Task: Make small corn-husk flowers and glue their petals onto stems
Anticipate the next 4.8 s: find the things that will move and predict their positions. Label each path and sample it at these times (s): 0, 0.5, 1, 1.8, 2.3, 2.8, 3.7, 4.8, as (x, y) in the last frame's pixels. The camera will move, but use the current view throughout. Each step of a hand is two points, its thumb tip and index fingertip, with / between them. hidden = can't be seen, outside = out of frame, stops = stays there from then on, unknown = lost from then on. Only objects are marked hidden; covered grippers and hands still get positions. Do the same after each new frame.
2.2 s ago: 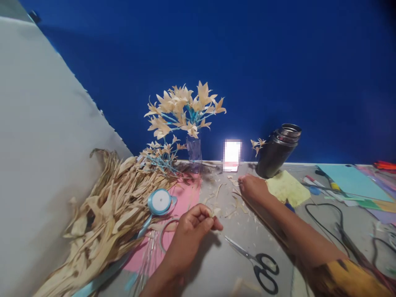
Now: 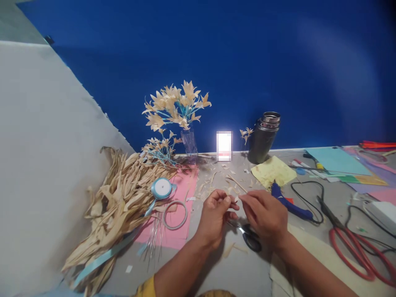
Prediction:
blue hot glue gun: (285, 204) (285, 204) (285, 204) (278, 199) (294, 195) (289, 197) (288, 196) (280, 198)
small corn-husk flower: (231, 196) (232, 193) (242, 187) (260, 168) (263, 171) (270, 176) stops
small corn-husk petal: (238, 198) (242, 193) (259, 197) hidden hidden hidden hidden hidden
left hand: (234, 196)/(227, 199) (237, 195)/(228, 197) (244, 188)/(238, 189) (263, 164)/(257, 165) (265, 166)/(260, 167) (270, 171)/(265, 171) stops
right hand: (246, 198)/(240, 198) (250, 192)/(244, 197) (261, 198)/(267, 216) (295, 213)/(282, 196) (288, 198)/(289, 194) (284, 199)/(284, 197) (285, 199)/(284, 200) (292, 209)/(285, 190)

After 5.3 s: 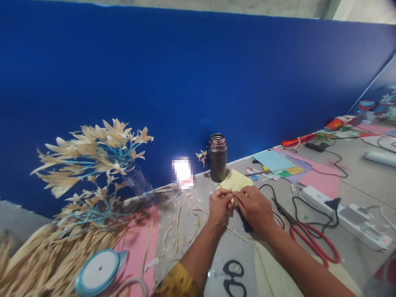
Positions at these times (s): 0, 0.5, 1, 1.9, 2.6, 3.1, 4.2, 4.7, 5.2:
small corn-husk flower: (232, 199) (237, 197) (241, 199) (242, 198) (237, 196) (239, 197) (239, 209) (228, 255) (216, 239)
small corn-husk petal: (234, 196) (240, 191) (240, 192) (240, 193) (240, 196) (241, 196) (240, 204) hidden hidden
left hand: (234, 193)/(230, 194) (237, 194)/(236, 198) (242, 198)/(240, 201) (244, 198)/(242, 199) (239, 195)/(237, 195) (244, 194)/(242, 198) (248, 212)/(242, 213) (235, 257)/(226, 252) (224, 245)/(219, 247)
right hand: (236, 195)/(234, 197) (242, 190)/(241, 191) unknown

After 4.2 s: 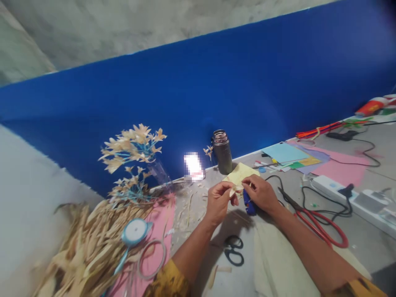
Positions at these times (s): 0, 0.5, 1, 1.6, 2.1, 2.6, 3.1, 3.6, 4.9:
small corn-husk flower: (236, 191) (223, 223) (215, 213) (217, 217) (208, 210) (210, 211) (216, 214) (216, 213) (223, 223)
left hand: (236, 187)/(235, 191) (227, 223)/(223, 222) (220, 215)/(218, 220) (221, 215)/(219, 220) (214, 215)/(212, 216) (218, 216)/(216, 219) (222, 217)/(219, 218) (224, 218)/(222, 216) (226, 227)/(226, 228)
right hand: (244, 185)/(242, 186) (245, 186)/(244, 187) (245, 186)/(244, 187) (249, 181)/(245, 182) (254, 177)/(248, 175) (254, 179)/(248, 178) (253, 181)/(250, 185) (224, 209)/(227, 212) (228, 212)/(227, 219)

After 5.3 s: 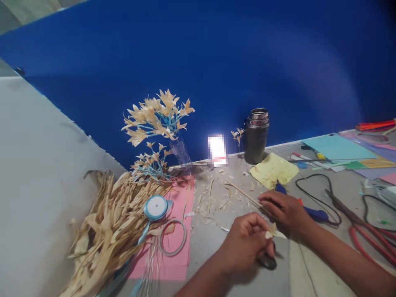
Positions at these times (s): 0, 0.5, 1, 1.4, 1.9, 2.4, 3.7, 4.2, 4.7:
blue hot glue gun: (297, 206) (297, 206) (297, 206) (297, 206) (297, 206) (297, 206) (297, 206) (291, 197) (287, 193)
small corn-husk flower: (274, 233) (221, 197) (214, 197) (213, 194) (220, 199) (227, 205) (241, 181) (259, 171) (253, 166)
small corn-husk petal: hidden hidden hidden (225, 168) (230, 208) (233, 218) hidden hidden hidden
left hand: (277, 233)/(268, 233) (227, 194)/(224, 201) (221, 194)/(219, 201) (219, 194)/(217, 201) (223, 197)/(220, 202) (229, 201)/(225, 203) (243, 177)/(235, 181) (264, 168)/(257, 171) (259, 165)/(253, 169)
right hand: (263, 202)/(259, 203) (258, 188)/(256, 193) (226, 177)/(227, 174) (225, 174)/(226, 174) (235, 211)/(235, 215) (238, 219)/(233, 218) (294, 197)/(286, 195) (302, 206)/(294, 199) (287, 201)/(287, 203)

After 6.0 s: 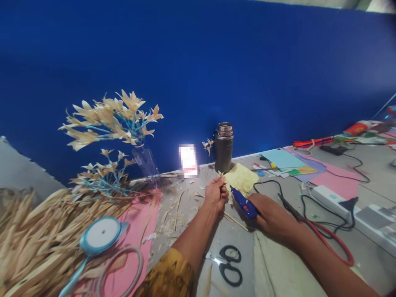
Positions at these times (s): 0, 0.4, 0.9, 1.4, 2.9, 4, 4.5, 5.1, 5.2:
blue hot glue gun: (244, 204) (244, 204) (249, 204) (253, 209) stops
small corn-husk flower: (223, 177) (222, 175) (221, 174) (235, 184) (241, 186) (243, 186) (244, 189) stops
small corn-husk petal: hidden hidden hidden (242, 185) (251, 178) (246, 182) (250, 181) stops
left hand: (228, 175)/(222, 180) (228, 176)/(222, 181) (227, 175)/(222, 179) (238, 180)/(234, 181) (244, 185)/(238, 184) (243, 187)/(237, 185) (244, 189)/(241, 187) (247, 190)/(242, 188) (247, 189)/(242, 188)
right hand: (249, 210)/(247, 214) (248, 210)/(245, 212) (256, 211)/(250, 208) (245, 185)/(245, 190) (252, 175)/(251, 177) (248, 179)/(247, 181) (250, 177)/(250, 182) stops

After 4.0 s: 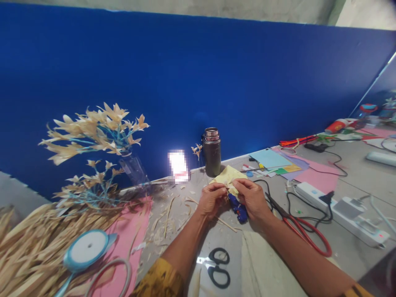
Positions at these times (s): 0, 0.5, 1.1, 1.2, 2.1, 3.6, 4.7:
small corn-husk petal: (232, 185) (235, 184) (234, 183) (235, 184) (232, 189) (233, 188) (235, 196)
left hand: (228, 190)/(225, 188) (230, 191)/(228, 190) (233, 192)/(229, 191) (232, 192)/(228, 190) (229, 191)/(227, 190) (230, 189)/(229, 190) (234, 196)/(229, 195)
right hand: (232, 181)/(233, 184) (235, 180)/(236, 184) (234, 181)/(236, 183) (235, 181)/(236, 183) (231, 188)/(233, 190) (230, 188)/(233, 192) (233, 191)/(235, 195)

